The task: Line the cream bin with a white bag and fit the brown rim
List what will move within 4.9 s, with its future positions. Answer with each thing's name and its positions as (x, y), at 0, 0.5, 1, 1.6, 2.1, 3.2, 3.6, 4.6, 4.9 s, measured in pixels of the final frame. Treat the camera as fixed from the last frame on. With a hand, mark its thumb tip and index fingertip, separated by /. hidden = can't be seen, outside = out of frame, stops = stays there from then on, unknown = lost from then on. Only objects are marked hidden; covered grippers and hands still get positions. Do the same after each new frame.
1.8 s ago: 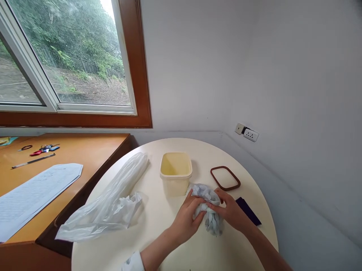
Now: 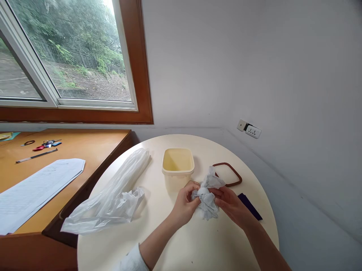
white plastic bag with crumpled paper: (208, 197) (210, 195) (211, 194) (209, 194) (212, 196) (215, 212) (222, 188) (186, 143) (200, 143)
left hand: (205, 198)/(203, 196) (208, 201)/(204, 198) (209, 207)/(207, 203) (210, 203)/(212, 200) (208, 201)/(213, 196) (215, 169)/(222, 157) (230, 216)/(222, 178) (178, 134)/(179, 140) (179, 152)/(183, 147)
right hand: (214, 199)/(208, 188) (211, 199)/(209, 189) (220, 200)/(216, 191) (218, 200)/(216, 192) (219, 199)/(218, 184) (235, 191)/(231, 206) (244, 158)/(240, 165) (224, 119)/(228, 121) (205, 130)/(206, 129)

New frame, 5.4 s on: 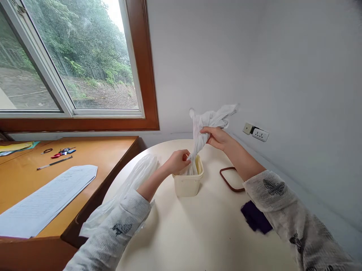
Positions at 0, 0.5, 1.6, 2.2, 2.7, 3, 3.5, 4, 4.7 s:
white plastic bag with crumpled paper: (198, 139) (197, 151) (187, 148) (191, 146) (189, 158) (185, 164) (186, 167) (176, 186) (184, 181)
left hand: (192, 162)/(191, 160) (176, 165)/(173, 165) (190, 133)/(185, 138) (186, 164)/(185, 165) (173, 155)/(171, 148) (175, 163)/(173, 161) (153, 142)/(147, 143) (158, 165)/(158, 150) (159, 155)/(153, 158)
right hand: (201, 132)/(200, 128) (215, 128)/(215, 128) (191, 136)/(191, 129) (214, 130)/(215, 129) (223, 132)/(223, 127) (195, 164)/(191, 155) (224, 184)/(227, 188) (214, 163)/(217, 144) (219, 172)/(215, 163)

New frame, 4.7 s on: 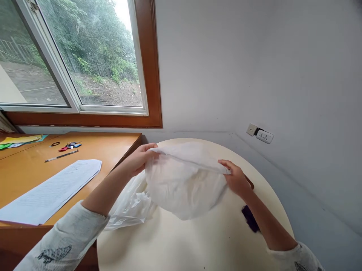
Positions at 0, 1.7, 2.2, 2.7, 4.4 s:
white plastic bag with crumpled paper: (186, 179) (187, 158) (186, 161) (187, 173) (189, 179)
right hand: (221, 171)/(217, 163) (214, 152)/(214, 153) (208, 169)/(211, 171) (217, 185)/(214, 182) (216, 175)/(207, 177)

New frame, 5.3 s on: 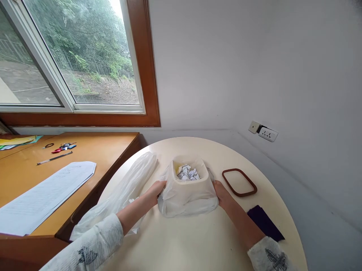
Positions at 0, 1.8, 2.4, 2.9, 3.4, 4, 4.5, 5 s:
white plastic bag with crumpled paper: (188, 188) (189, 190) (190, 193) (193, 195) (185, 199) stops
brown square rim: (239, 182) (239, 182) (239, 182) (241, 181) (229, 155) (190, 162) (188, 162) (187, 166)
left hand: (173, 180)/(174, 182) (177, 170)/(171, 159) (195, 193)/(175, 168) (182, 196)/(169, 172) (161, 166)/(162, 160) (174, 177)/(170, 155) (175, 162)/(174, 153) (174, 152)/(177, 149)

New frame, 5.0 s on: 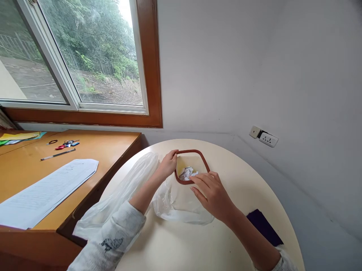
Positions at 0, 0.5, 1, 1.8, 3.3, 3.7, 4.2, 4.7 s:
white plastic bag with crumpled paper: (184, 199) (184, 199) (184, 199) (184, 199) (171, 177) (170, 174) (173, 171) (173, 171)
cream plastic bin: (189, 185) (189, 185) (189, 185) (189, 185) (174, 162) (172, 159) stops
brown square rim: (192, 166) (192, 167) (193, 169) (193, 171) (176, 149) (172, 147) stops
purple cloth: (265, 227) (265, 227) (265, 227) (265, 227) (265, 227) (265, 227) (265, 227) (249, 220)
left hand: (177, 153)/(180, 150) (181, 155)/(185, 156) (181, 161)/(185, 153) (184, 161)/(184, 154) (181, 210)/(177, 194) (179, 208)/(174, 192) (180, 208)/(174, 191) (181, 208)/(181, 193)
right hand: (195, 187)/(189, 179) (205, 169)/(200, 159) (206, 166)/(200, 157) (206, 170)/(200, 159) (180, 160)/(178, 154) (177, 157)/(176, 149) (245, 209)/(238, 196) (243, 227)/(243, 209)

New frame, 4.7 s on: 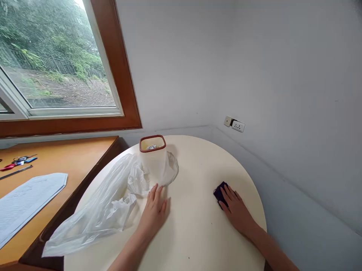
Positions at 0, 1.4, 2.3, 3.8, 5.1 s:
white plastic bag with crumpled paper: (155, 167) (155, 167) (155, 167) (155, 167) (165, 172)
cream plastic bin: (154, 157) (154, 157) (154, 157) (154, 157) (168, 162)
brown square rim: (153, 144) (153, 144) (153, 144) (153, 144) (168, 151)
purple cloth: (222, 194) (152, 200) (140, 202) stops
left hand: (164, 200)/(164, 187) (154, 207)/(159, 210) (170, 257)/(174, 217) (168, 245)/(176, 217) (160, 194)/(159, 184)
right hand: (220, 203)/(220, 188) (167, 208)/(159, 201) (195, 238)/(185, 211) (192, 218)/(184, 213) (173, 160)/(173, 161)

